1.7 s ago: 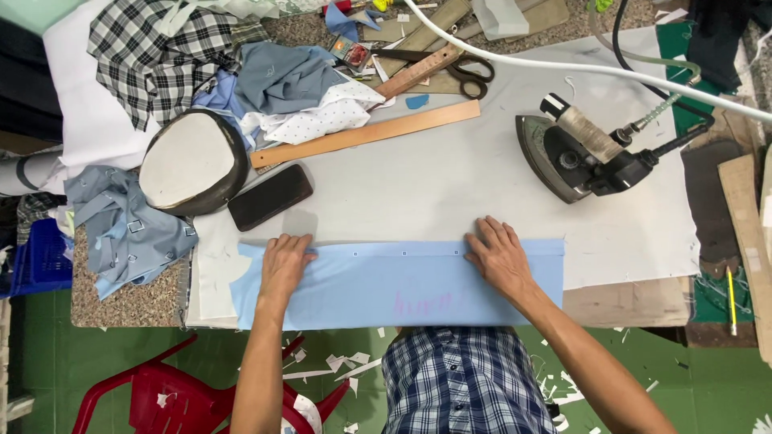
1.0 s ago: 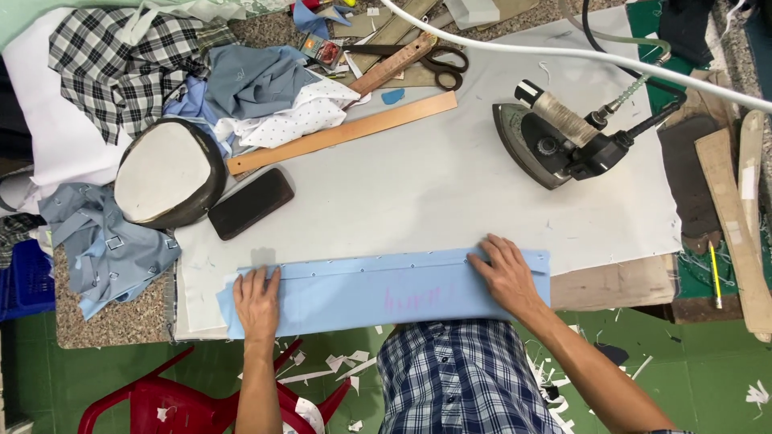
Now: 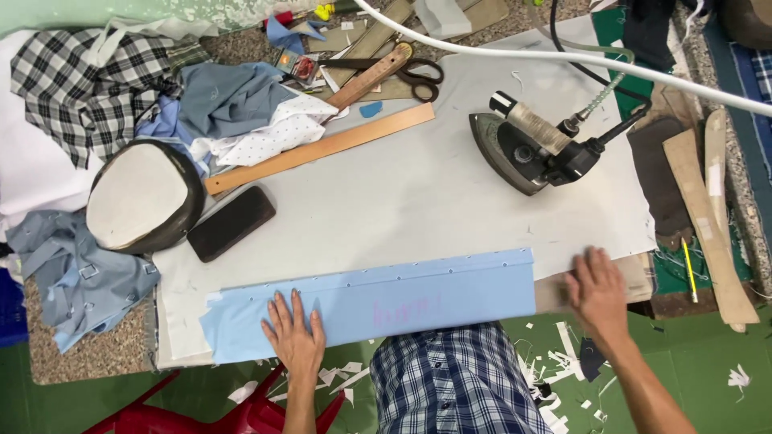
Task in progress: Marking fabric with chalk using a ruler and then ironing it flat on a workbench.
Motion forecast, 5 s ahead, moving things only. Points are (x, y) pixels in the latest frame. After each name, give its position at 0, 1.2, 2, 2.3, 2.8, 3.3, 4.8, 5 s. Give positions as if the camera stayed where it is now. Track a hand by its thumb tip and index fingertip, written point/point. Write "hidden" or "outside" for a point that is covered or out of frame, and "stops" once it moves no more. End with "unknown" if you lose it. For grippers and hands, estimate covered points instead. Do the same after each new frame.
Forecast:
steam iron: (528, 149) (549, 119) (584, 148) (605, 171) (597, 193) (579, 198) (511, 211) (508, 210)
left hand: (314, 313)/(292, 292) (542, 257)/(533, 227) (553, 240)/(516, 217) (552, 241)/(517, 217) (548, 244)/(507, 224) (501, 251)/(470, 234) (464, 272)/(434, 252) (466, 266)/(430, 246)
right hand: (563, 281)/(574, 256) (524, 113)/(537, 94) (568, 144)/(566, 127) (595, 179)/(586, 156) (586, 214)/(568, 185) (572, 220)/(554, 191) (494, 234)/(490, 207) (491, 233)/(486, 207)

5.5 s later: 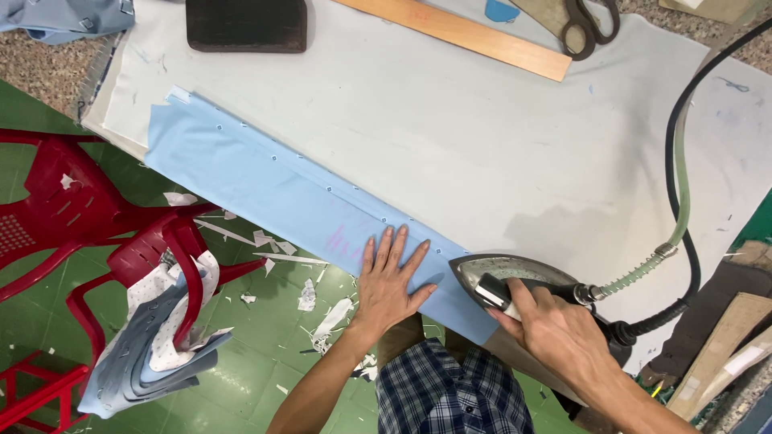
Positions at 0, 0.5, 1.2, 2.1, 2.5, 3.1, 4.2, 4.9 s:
steam iron: (531, 301) (492, 266) (477, 269) (432, 242) (416, 243) (430, 234) (428, 224) (422, 230)
dark rectangular pressing block: (246, 23) (246, 23) (246, 23) (246, 23) (246, 23) (263, 33) hidden (536, 291)
left hand: (436, 285)/(426, 243) (335, 216)/(325, 180) (392, 265)/(381, 223) (321, 209)/(314, 175) (245, 127)/(222, 91) (284, 63)/(270, 9) (540, 320)/(548, 302) (338, 222)/(328, 182)
right hand: (495, 313)/(516, 277) (450, 276)/(475, 247) (506, 335)/(496, 287) (395, 247)/(424, 225) (399, 277)/(411, 239) (396, 265)/(409, 215) (392, 241)/(395, 201) (386, 239)/(404, 202)

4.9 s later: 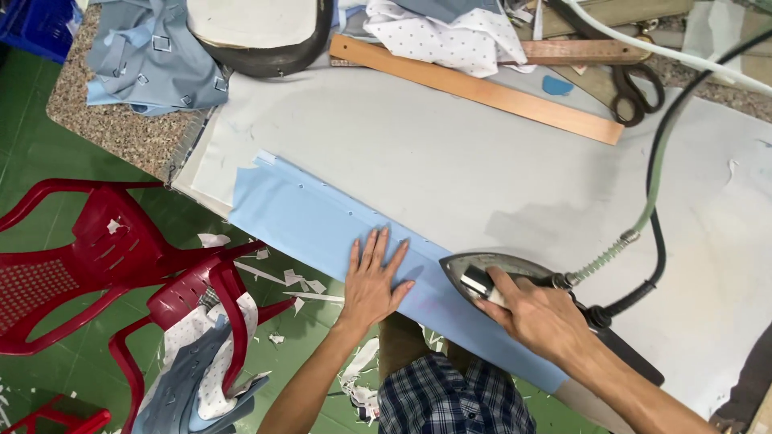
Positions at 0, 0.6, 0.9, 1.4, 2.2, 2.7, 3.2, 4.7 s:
steam iron: (516, 294) (482, 271) (468, 263) (473, 266) (444, 250) (438, 246) (465, 265) (428, 235)
left hand: (413, 280)/(404, 241) (408, 276)/(398, 237) (274, 194)/(255, 169) (401, 278)/(396, 240) (363, 245)/(358, 213) (361, 251)/(349, 219) (375, 256)/(368, 221) (332, 219)/(324, 189)
right hand: (482, 303)/(492, 264) (445, 281)/(461, 247) (432, 272)/(449, 238) (441, 275)/(458, 241) (409, 259)/(430, 233) (401, 255)/(423, 229) (431, 276)/(449, 245) (388, 241)/(412, 216)

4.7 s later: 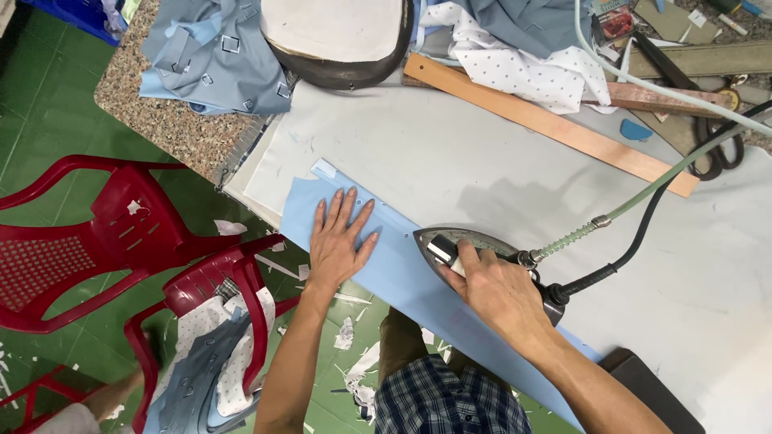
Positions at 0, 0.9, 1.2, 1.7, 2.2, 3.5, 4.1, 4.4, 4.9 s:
steam iron: (485, 268) (477, 265) (448, 241) (486, 279) (532, 328) (483, 278) (481, 261) (482, 258) (470, 252)
left hand: (374, 233)/(370, 201) (374, 233)/(369, 201) (375, 235)/(367, 202) (370, 234)/(347, 197) (391, 261)/(370, 233) (400, 258)/(393, 223) (387, 254)/(373, 220) (393, 251)/(382, 214) (391, 244)/(383, 209)
right hand: (443, 270)/(467, 244) (435, 265)/(459, 240) (406, 240)/(433, 221) (447, 276)/(468, 250) (527, 365)/(538, 326) (445, 279)/(472, 255) (512, 310)/(487, 272) (453, 269)/(464, 227) (436, 257)/(460, 231)

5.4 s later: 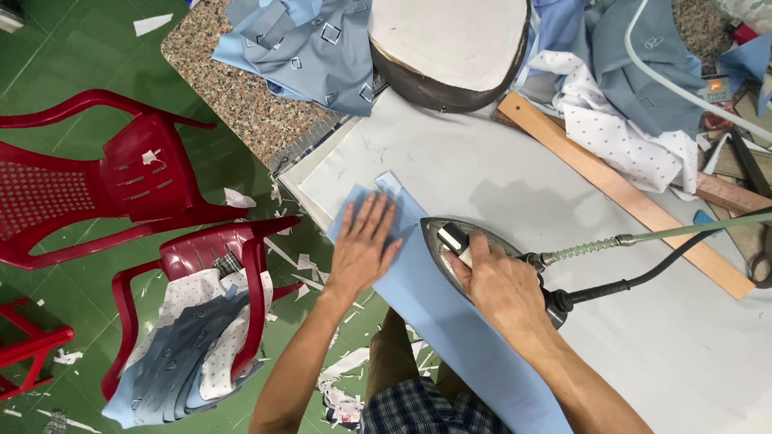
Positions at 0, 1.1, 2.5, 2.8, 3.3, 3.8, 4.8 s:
steam iron: (489, 265) (483, 257) (448, 232) (448, 243) (428, 202) (523, 238) (539, 426)
dark rectangular pressing block: hidden hidden hidden (537, 370) (494, 317) (402, 218) (432, 241)
right hand: (448, 257)/(479, 237) (442, 252)/(471, 234) (407, 220)/(438, 212) (406, 229)/(433, 223) (382, 189)/(413, 179) (500, 212)/(530, 209) (530, 420)/(549, 423)

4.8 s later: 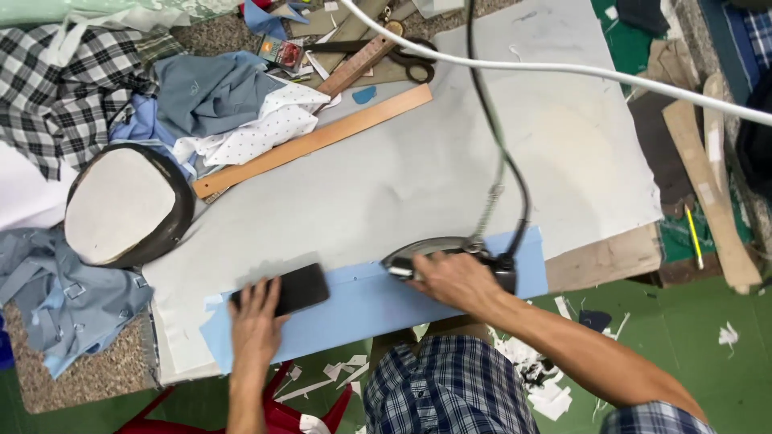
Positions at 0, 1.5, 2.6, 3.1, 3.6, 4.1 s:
light blue fabric panel: (380, 299) (380, 299) (466, 323) (468, 336) (380, 267) (377, 265)
steam iron: (449, 266) (579, 142) stops
dark rectangular pressing block: (280, 293) (436, 155) stops
left hand: (286, 317)/(275, 279) (220, 322)/(201, 300) outside (303, 359)/(291, 349) (236, 262)/(224, 250) (282, 242)/(275, 228)
right hand: (410, 282)/(429, 264) outside outside (655, 329)/(658, 314) (476, 206)/(471, 191) (476, 185)/(464, 162)

